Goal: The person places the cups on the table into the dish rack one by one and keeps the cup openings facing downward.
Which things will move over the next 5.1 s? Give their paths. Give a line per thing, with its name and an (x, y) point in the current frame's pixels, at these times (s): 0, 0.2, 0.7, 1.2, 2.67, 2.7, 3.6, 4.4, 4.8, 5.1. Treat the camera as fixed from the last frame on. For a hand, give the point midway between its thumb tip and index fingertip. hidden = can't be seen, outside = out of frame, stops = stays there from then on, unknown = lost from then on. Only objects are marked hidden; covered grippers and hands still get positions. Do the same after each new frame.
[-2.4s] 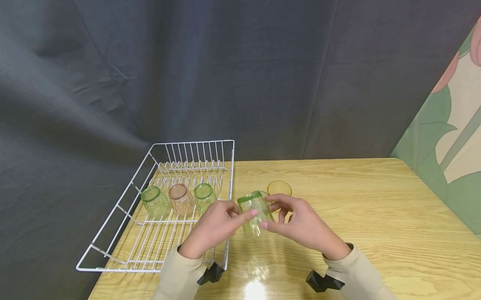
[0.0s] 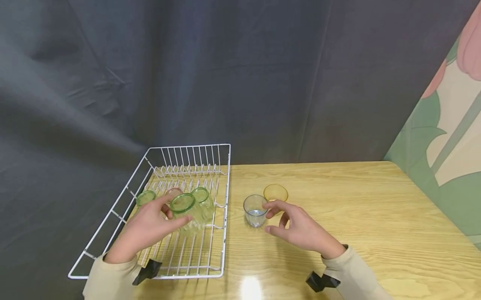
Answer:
green transparent cup: (187, 214) (173, 218) (149, 231) (140, 236) stops
yellow transparent cup: (276, 196) (276, 196) (276, 196) (276, 196) (276, 196) (276, 196) (279, 199) (286, 190) (283, 187) (276, 192)
left hand: (192, 204) (172, 208) (150, 224) (140, 229) (171, 212) (174, 213) (224, 220) (238, 216) (249, 210) (255, 210)
right hand: (270, 219) (270, 219) (270, 220) (270, 220) (292, 193) (292, 192) (293, 195) (300, 190) (295, 186) (288, 189)

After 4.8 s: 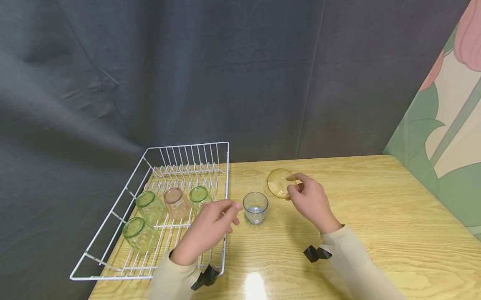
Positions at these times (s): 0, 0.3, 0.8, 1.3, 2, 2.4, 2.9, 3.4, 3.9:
yellow transparent cup: (281, 184) (274, 190) (263, 200) (262, 206) (253, 199) (253, 200) (252, 206) (250, 209) (245, 210)
right hand: (294, 183) (287, 186) (276, 195) (277, 190) (271, 195) (267, 201) (264, 207) (263, 210) (261, 213)

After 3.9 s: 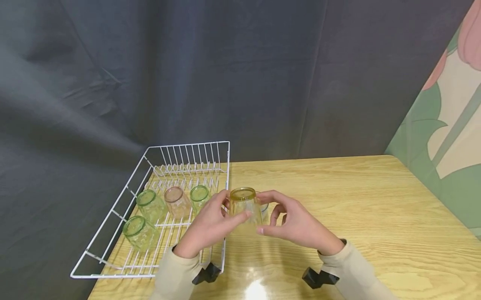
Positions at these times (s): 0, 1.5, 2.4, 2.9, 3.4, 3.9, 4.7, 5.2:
yellow transparent cup: (246, 210) (176, 226) (172, 228) (171, 228) (170, 226) stops
blue-gray transparent cup: (262, 208) (262, 208) (262, 208) (262, 208) (262, 208) (255, 208) (261, 213) (265, 197)
left hand: (248, 209) (175, 222) (172, 232) (171, 231) (169, 217) (194, 205) (218, 200) (234, 204)
right hand: (262, 213) (266, 212) (271, 207) (272, 203) (271, 202) (268, 204) (275, 207) (278, 194)

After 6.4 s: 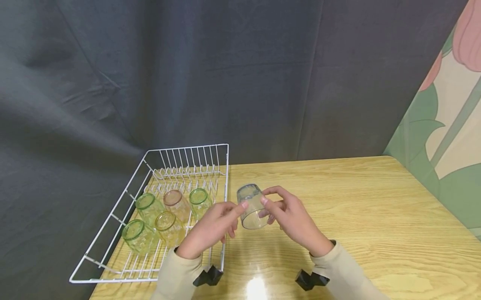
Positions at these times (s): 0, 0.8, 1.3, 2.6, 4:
blue-gray transparent cup: (253, 207) (248, 208) (246, 211) (232, 216) (203, 227)
left hand: (251, 212) (249, 209) (248, 208) (235, 211) (204, 226)
right hand: (266, 196) (261, 204) (258, 211) (254, 220) (257, 217)

